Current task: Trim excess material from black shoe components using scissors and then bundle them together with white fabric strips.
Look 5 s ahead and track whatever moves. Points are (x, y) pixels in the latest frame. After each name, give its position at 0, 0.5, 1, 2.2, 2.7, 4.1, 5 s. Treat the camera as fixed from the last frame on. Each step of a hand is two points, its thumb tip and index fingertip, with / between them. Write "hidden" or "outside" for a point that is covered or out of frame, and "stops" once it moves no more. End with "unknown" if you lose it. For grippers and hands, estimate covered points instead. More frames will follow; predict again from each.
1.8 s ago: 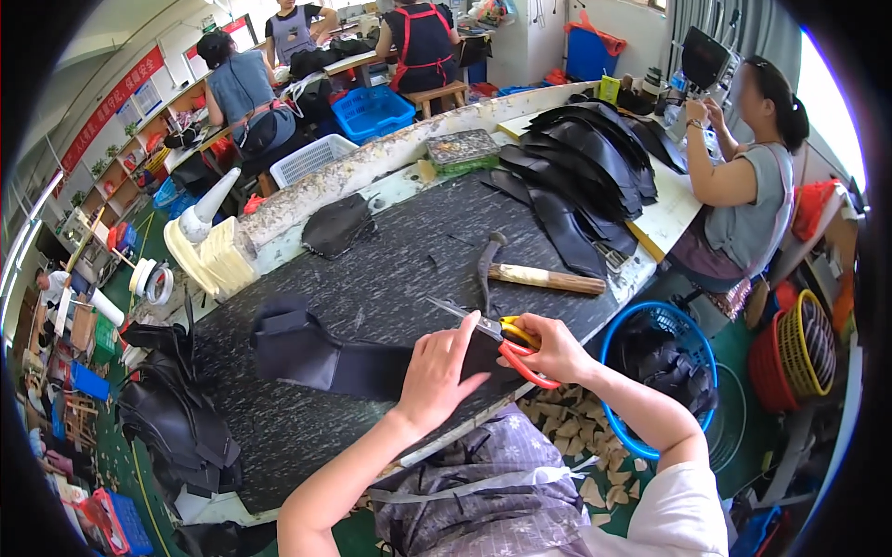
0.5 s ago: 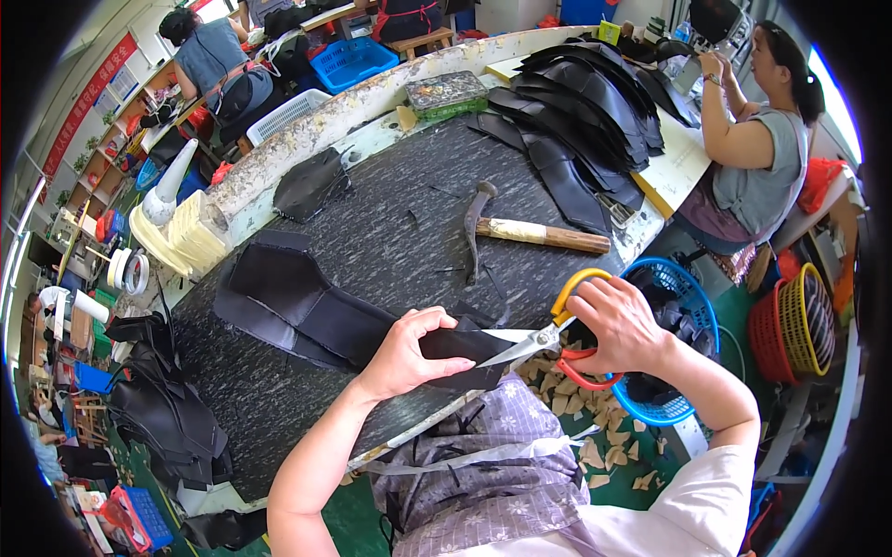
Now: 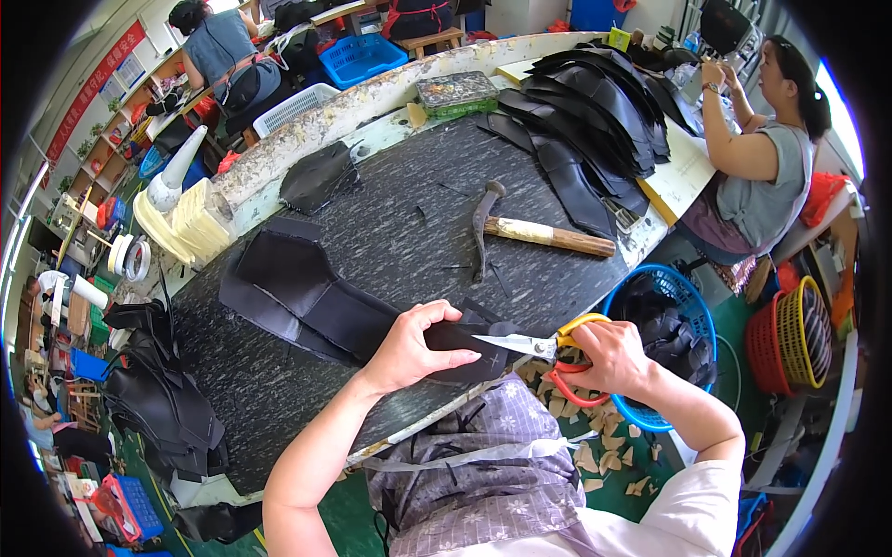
scissors with yellow and red handles: (549, 348) (545, 340) (480, 298) (529, 358) (536, 345) (590, 165) (572, 155)
pair of black leather shoe pieces: (348, 317) (348, 318) (327, 322) (342, 313) (338, 312) (123, 380) (129, 406)
left hand: (475, 359)/(457, 328) (479, 356)/(460, 328) (432, 352)/(417, 345) (452, 364)/(438, 334) (455, 355)/(442, 330) (145, 390)/(127, 376) (103, 364)/(96, 360)
right hand: (556, 379)/(576, 344) (547, 366)/(571, 344) (465, 343)/(482, 319) (536, 386)/(561, 352) (539, 377)/(564, 339) (588, 182)/(609, 175) (562, 180)/(589, 148)

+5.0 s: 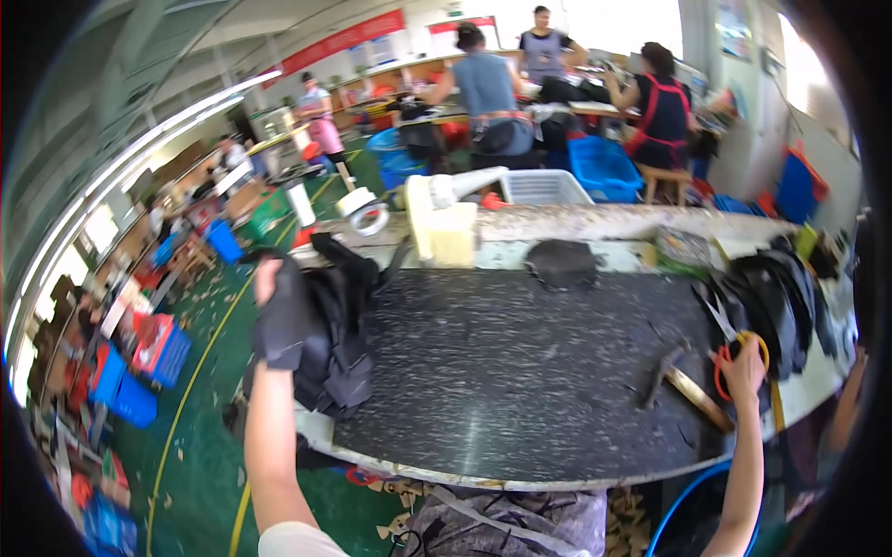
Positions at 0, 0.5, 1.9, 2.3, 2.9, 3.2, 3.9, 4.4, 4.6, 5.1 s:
scissors with yellow and red handles: (732, 338) (740, 321) (548, 406) (632, 400) (607, 427) (558, 430) (508, 462) (528, 464) (522, 464) (526, 421)
pair of black leather shoe pieces: (286, 317) (297, 338) hidden hidden hidden hidden hidden hidden hidden hidden
stack of black leather shoe pieces: (736, 313) (720, 313) (551, 333) (533, 392) (517, 397) (502, 382) (490, 383) (502, 375) (503, 374) (507, 369)
left hand: (288, 272)/(284, 264) (273, 311)/(264, 290) (503, 333)/(530, 321) (519, 441)/(544, 412) (463, 291)/(462, 277) (450, 323)/(442, 299) (446, 347)/(440, 334) (503, 433)/(514, 409) (505, 436)/(515, 418) (507, 418)/(509, 409)
right hand: (717, 356)/(746, 337) (729, 351)/(755, 326) (567, 427)/(584, 390) (615, 424)/(621, 423) (582, 457)/(612, 429) (569, 435)/(577, 404) (532, 453)/(528, 440) (554, 454)/(542, 441) (545, 452)/(541, 440) (527, 433)/(546, 412)

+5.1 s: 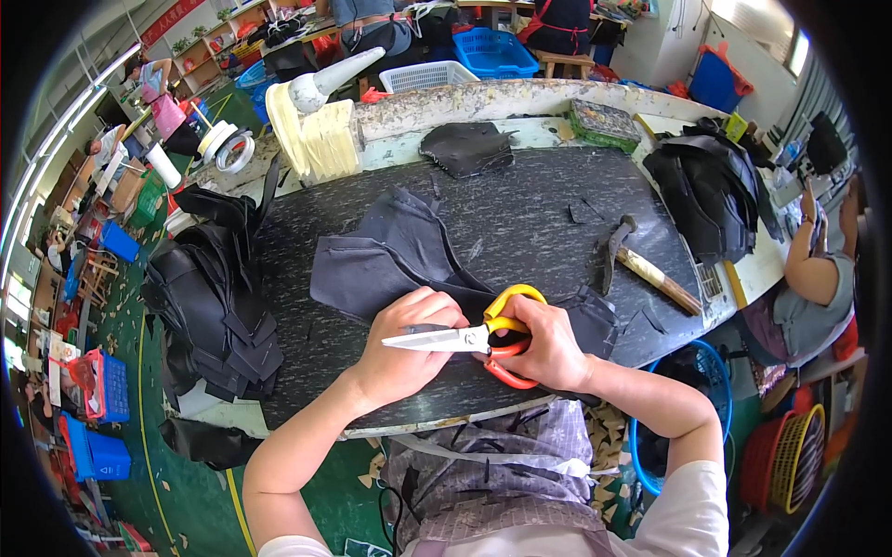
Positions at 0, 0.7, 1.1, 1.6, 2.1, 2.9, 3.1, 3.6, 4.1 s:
scissors with yellow and red handles: (479, 338) (470, 411) (473, 399) (458, 382) (484, 255) (443, 199) (406, 241) (495, 236) (511, 261)
stack of black leather shoe pieces: (446, 283) (448, 300) (446, 307) (441, 306) (460, 320) (466, 321) (473, 332) (479, 314) (488, 320)
left hand: (457, 340)/(457, 329) (444, 359)/(460, 339) (393, 350)/(385, 345) (367, 285)/(369, 280) (362, 292)/(368, 281) (394, 314)/(394, 308) (407, 339)/(403, 322) (385, 310)/(380, 296) (383, 326)/(376, 307)
right hand: (485, 352)/(502, 323) (499, 381)/(487, 372) (503, 377)/(484, 360) (484, 372)/(485, 358) (485, 278)/(514, 230) (431, 261)/(460, 244) (410, 302)/(426, 278) (496, 276)/(520, 224) (523, 284)/(545, 242)

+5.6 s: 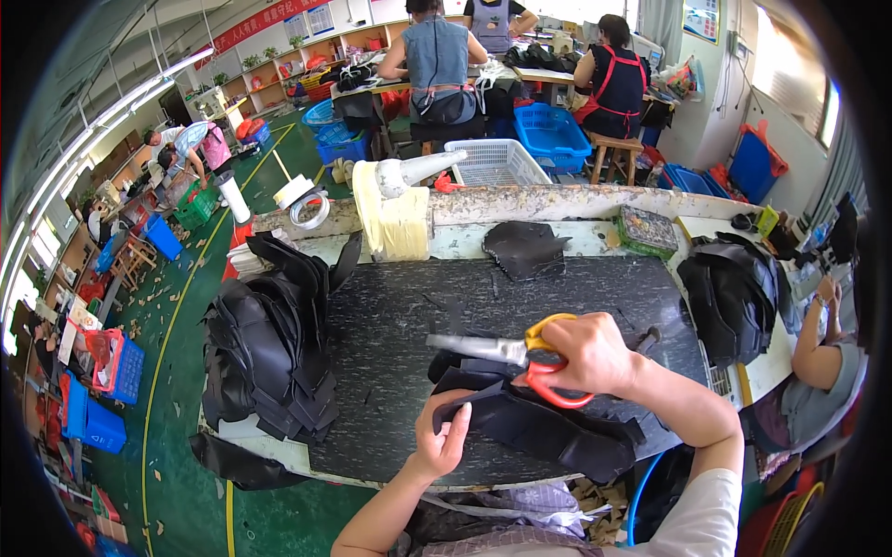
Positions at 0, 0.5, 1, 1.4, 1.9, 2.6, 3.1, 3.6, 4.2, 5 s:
scissors with yellow and red handles: (520, 352) (504, 354) (551, 368) (546, 375) (523, 373) (520, 333) (539, 367) (515, 361) (523, 318) (554, 371)
left hand: (464, 411)/(465, 396) (465, 415)/(457, 400) (454, 408)/(452, 397) (459, 414)/(456, 404) (466, 418)/(465, 409) (469, 397)/(469, 381) (449, 408)/(443, 383) (461, 406)/(461, 397) (455, 403)/(438, 381) (460, 406)/(437, 381)
right hand: (522, 382)/(548, 343) (516, 360)/(531, 346) (546, 395)/(573, 358) (545, 396)/(576, 361) (525, 396)/(551, 353) (513, 363)/(530, 343) (547, 387)/(571, 356) (522, 383)/(544, 345) (500, 373)/(512, 353) (550, 395)/(578, 363)

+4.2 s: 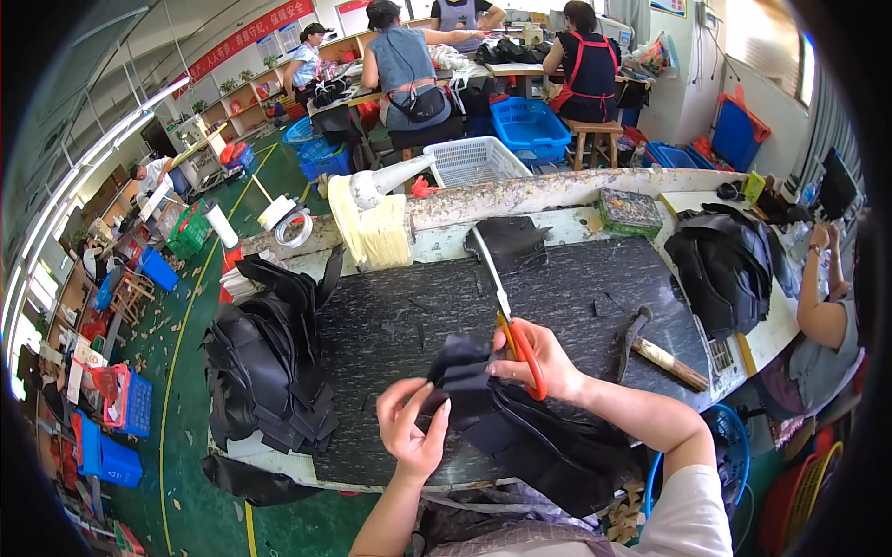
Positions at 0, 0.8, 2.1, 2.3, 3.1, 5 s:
scissors with yellow and red handles: (505, 313) (543, 363) (607, 333) (570, 369) (601, 453) (627, 444)
stack of black leather shoe pieces: (523, 429) (520, 426) (487, 373) (473, 377) (466, 369) (458, 365)
left hand: (446, 404)/(426, 384) (453, 406)/(428, 384) (401, 340)/(366, 327) (382, 347)/(349, 327) (538, 440)/(536, 414) (549, 422)/(545, 398)
right hand: (487, 370)/(497, 349) (542, 387)/(567, 353) (585, 370)/(612, 350) (563, 402)/(587, 367) (598, 474)/(629, 449) (610, 465)/(641, 456)

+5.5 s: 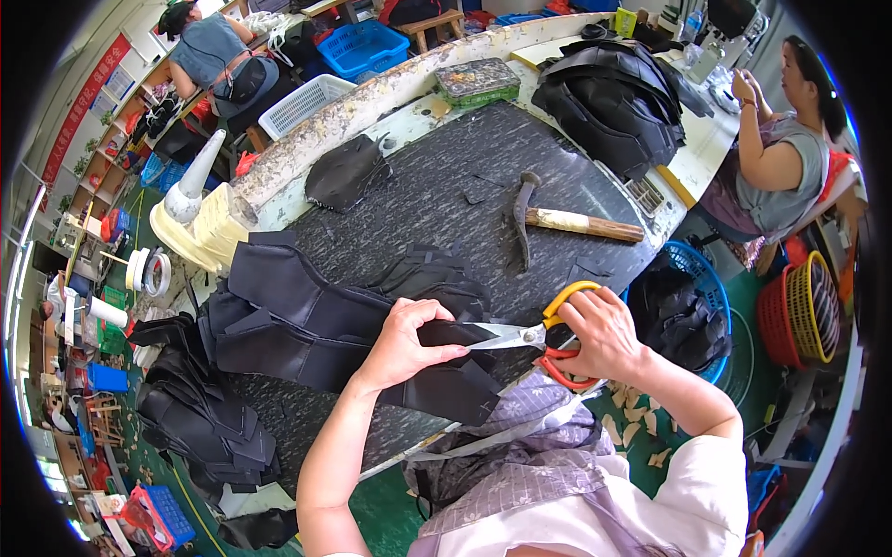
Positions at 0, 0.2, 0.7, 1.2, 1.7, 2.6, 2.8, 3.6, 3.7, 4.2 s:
scissors with yellow and red handles: (537, 336) (543, 337) (537, 340) (545, 314) (530, 295) (558, 371) (579, 347) (531, 313) (533, 316) (516, 315)
left hand: (463, 356)/(448, 327) (460, 355)/(444, 324) (461, 351)/(446, 322) (461, 349)/(445, 321) (456, 347)/(443, 326) (453, 349)/(441, 322) (450, 347)/(442, 335) (452, 338)/(432, 314) stops
right hand: (548, 356)/(567, 319) (554, 357)/(572, 321) (540, 368)/(563, 331) (535, 345)/(569, 325) (507, 340)/(525, 316) (556, 402)/(582, 378) (567, 375)/(583, 377) (549, 331)/(556, 291) (549, 337)/(558, 296) (525, 340)/(546, 305)

